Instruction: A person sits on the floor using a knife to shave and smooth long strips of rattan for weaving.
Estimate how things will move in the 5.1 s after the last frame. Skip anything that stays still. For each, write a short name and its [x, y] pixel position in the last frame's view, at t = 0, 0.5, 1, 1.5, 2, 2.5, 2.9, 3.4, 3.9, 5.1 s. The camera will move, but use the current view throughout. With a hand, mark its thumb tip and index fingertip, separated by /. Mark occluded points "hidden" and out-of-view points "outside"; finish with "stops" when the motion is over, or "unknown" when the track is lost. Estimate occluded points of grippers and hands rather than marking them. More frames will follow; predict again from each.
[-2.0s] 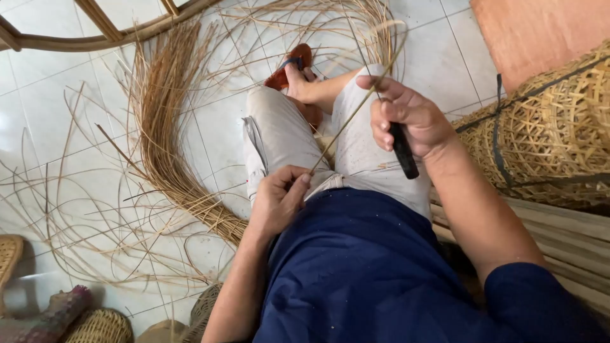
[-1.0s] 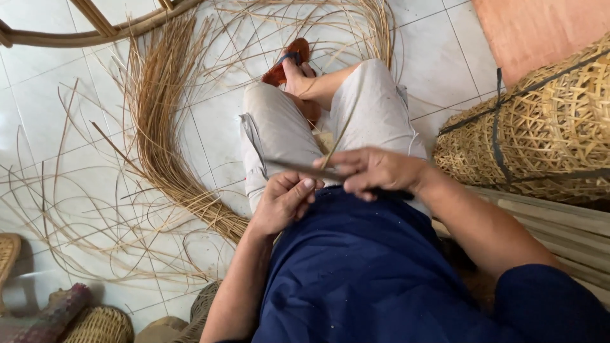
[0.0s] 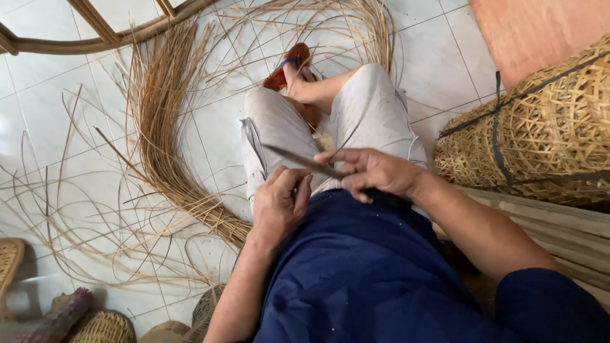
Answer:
black-handled knife: [334, 173] [364, 116] [366, 148] [311, 193] [321, 185] [364, 133] [325, 172] [363, 108] [327, 166] [315, 165]
long thin rattan strip: [343, 129] [348, 117] [316, 119] [356, 125] [373, 138] [350, 126] [343, 120] [327, 134] [329, 113] [340, 102]
left hand: [309, 177]/[308, 176] [303, 179]/[301, 176] [296, 182]/[300, 179] [307, 196]/[310, 203] [304, 198]/[304, 194] [303, 201]/[303, 198] [305, 188]/[312, 194] [302, 185]/[309, 190] [315, 178]/[315, 176] [326, 172]/[328, 179]
right hand: [342, 188]/[319, 156] [369, 131]/[355, 98] [377, 159]/[348, 130] [326, 204]/[301, 185] [334, 197]/[307, 175] [358, 134]/[342, 124] [336, 184]/[311, 160] [366, 124]/[351, 88] [337, 177]/[313, 152] [327, 180]/[309, 143]

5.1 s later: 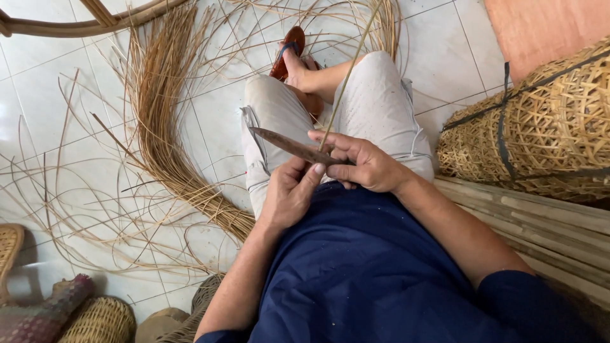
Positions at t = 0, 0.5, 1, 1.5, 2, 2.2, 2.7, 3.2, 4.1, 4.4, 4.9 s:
black-handled knife: [315, 155] [312, 159] [309, 156] [307, 162] [311, 140] [320, 143] [309, 165] [322, 148] [371, 121] [332, 156] [386, 99]
long thin rattan strip: [342, 91] [347, 100] [345, 102] [335, 99] [338, 96] [326, 94] [323, 98] [332, 110] [351, 108] [350, 103] [349, 101]
left hand: [326, 163]/[328, 170] [318, 168]/[317, 174] [312, 165]/[315, 170] [315, 164]/[317, 168] [312, 165]/[307, 163] [303, 158]/[313, 147] [310, 160]/[312, 181] [308, 168]/[318, 174] [307, 168]/[312, 166] [308, 169]/[319, 175] [309, 170]/[319, 175]
right hand: [327, 171]/[309, 133] [326, 174]/[310, 134] [323, 172]/[313, 125] [319, 177]/[306, 131] [325, 158]/[311, 131] [333, 162]/[318, 129] [325, 178]/[317, 143] [340, 166]/[334, 146] [368, 130]/[350, 93] [339, 168]/[320, 143] [383, 100]/[368, 63]

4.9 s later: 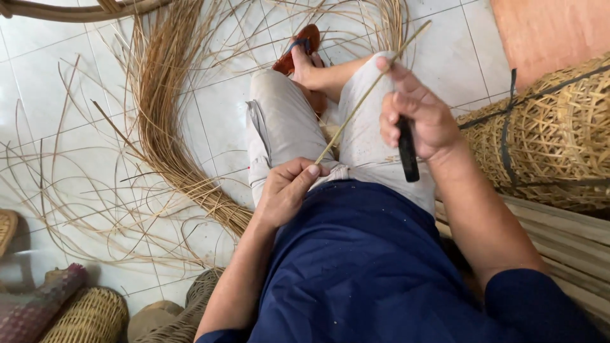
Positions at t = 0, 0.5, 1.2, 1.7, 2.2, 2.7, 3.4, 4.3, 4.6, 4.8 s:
black-handled knife: [398, 100] [386, 100] [340, 169] [384, 104] [354, 161] [344, 159] [367, 113] [361, 146] [372, 127] [343, 154]
left hand: [316, 168]/[326, 174] [306, 167]/[308, 163] [316, 173]/[320, 180] [314, 176]/[316, 182] [315, 167]/[312, 168] [315, 175]/[317, 181] [306, 170]/[309, 172] [311, 178]/[317, 184] [316, 176]/[319, 178] [320, 177]/[322, 174]
right hand: [396, 101]/[382, 63] [391, 114]/[375, 77] [351, 180]/[326, 147] [391, 121]/[377, 81] [352, 165]/[329, 130] [355, 171]/[334, 142] [373, 131]/[355, 99] [361, 149]/[343, 118] [374, 136]/[355, 103] [356, 161]/[336, 132]

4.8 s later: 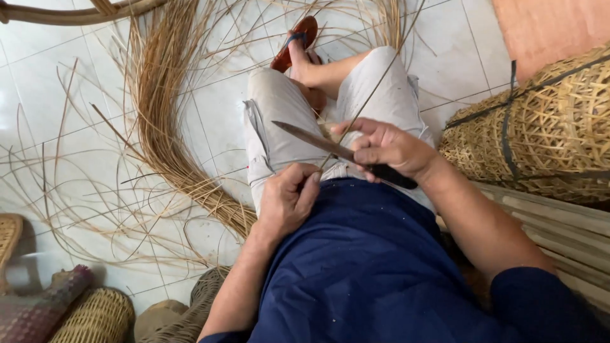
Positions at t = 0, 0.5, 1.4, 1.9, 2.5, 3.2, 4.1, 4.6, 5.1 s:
black-handled knife: [341, 152] [325, 153] [313, 161] [315, 158] [312, 162] [312, 159] [315, 157] [400, 127] [325, 171]
long thin rattan strip: [368, 98] [367, 93] [352, 95] [357, 100] [349, 96] [349, 94] [339, 92] [357, 100] [354, 95]
left hand: [319, 176]/[321, 173] [320, 170]/[321, 155] [329, 164]/[330, 169] [321, 165]/[316, 174] [323, 169]/[321, 169] [320, 168]/[317, 170] [311, 165]/[318, 176] [312, 162]/[324, 152] [313, 169]/[319, 183]
right hand: [355, 160]/[334, 131] [337, 161]/[323, 135] [327, 179]/[308, 138] [328, 174]/[317, 134] [327, 178]/[316, 134] [325, 175]/[312, 138] [331, 168]/[313, 148] [394, 121]/[389, 86] [342, 185]/[315, 154]

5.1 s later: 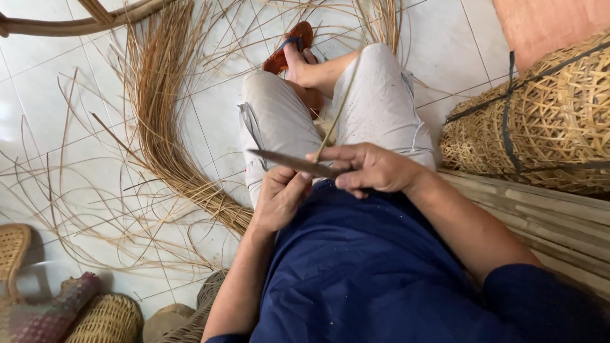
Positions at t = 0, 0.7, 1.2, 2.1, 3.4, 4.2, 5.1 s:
black-handled knife: [319, 171] [363, 120] [323, 154] [328, 168] [358, 101] [329, 143] [309, 147]
long thin rattan strip: [347, 93] [349, 84] [356, 83] [357, 84] [356, 83] [349, 82] [325, 80]
left hand: [308, 169]/[314, 182] [304, 170]/[313, 176] [312, 166]/[317, 167] [305, 171]/[316, 180] [301, 169]/[308, 166] [310, 171]/[320, 171] [318, 153]/[325, 157]
right hand: [338, 185]/[309, 154] [363, 123]/[341, 84] [337, 170]/[309, 143] [339, 178]/[308, 151] [363, 116]/[346, 80] [336, 158]/[317, 123] [326, 165]/[310, 127]

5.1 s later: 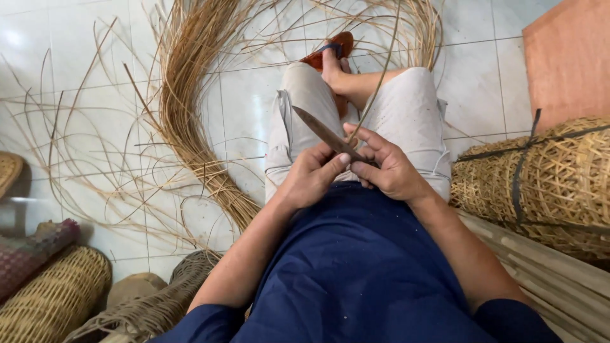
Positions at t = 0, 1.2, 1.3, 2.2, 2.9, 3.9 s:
black-handled knife: [341, 146] [337, 151] [338, 149] [336, 150] [334, 161] [337, 146]
long thin rattan strip: [378, 86] [386, 94] [390, 95] [380, 89] [378, 90] [389, 89]
left hand: [357, 151]/[361, 157] [344, 158]/[342, 167] [346, 159]/[343, 164] [348, 157]/[351, 161] [340, 155]/[341, 176] [341, 157]/[340, 158]
right hand: [354, 167]/[348, 127] [347, 168]/[350, 123] [347, 167]/[348, 123] [347, 169]/[338, 127] [349, 179]/[333, 143] [345, 164]/[337, 134]

